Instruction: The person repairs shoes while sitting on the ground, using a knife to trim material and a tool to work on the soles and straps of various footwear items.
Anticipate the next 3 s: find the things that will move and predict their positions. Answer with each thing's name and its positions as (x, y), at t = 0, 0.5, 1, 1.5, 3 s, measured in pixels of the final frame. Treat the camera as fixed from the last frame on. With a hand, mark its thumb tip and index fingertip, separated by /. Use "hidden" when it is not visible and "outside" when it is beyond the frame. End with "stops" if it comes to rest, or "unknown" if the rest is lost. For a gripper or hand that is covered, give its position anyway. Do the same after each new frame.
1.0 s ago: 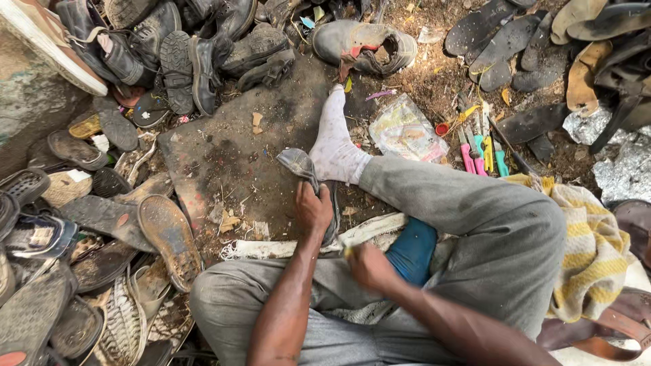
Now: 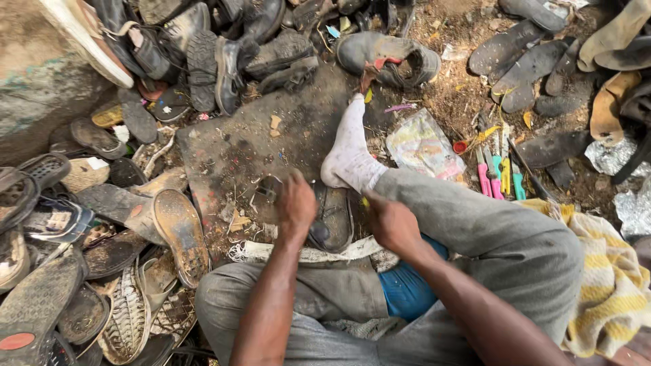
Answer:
black floppy shoe upper piece: (285, 203) (293, 208) (292, 208) (283, 214) (271, 257)
yellow-handled knife: (364, 200) (328, 171) (332, 182) hidden (382, 228)
left hand: (300, 183)/(289, 171) (323, 183)/(318, 193) (322, 186)/(317, 195) (311, 192)/(305, 198) (245, 235)/(253, 250)
right hand: (371, 209)/(364, 192) (341, 185)/(341, 190) (342, 207)/(336, 196) (335, 220)/(334, 214) (393, 237)/(383, 223)

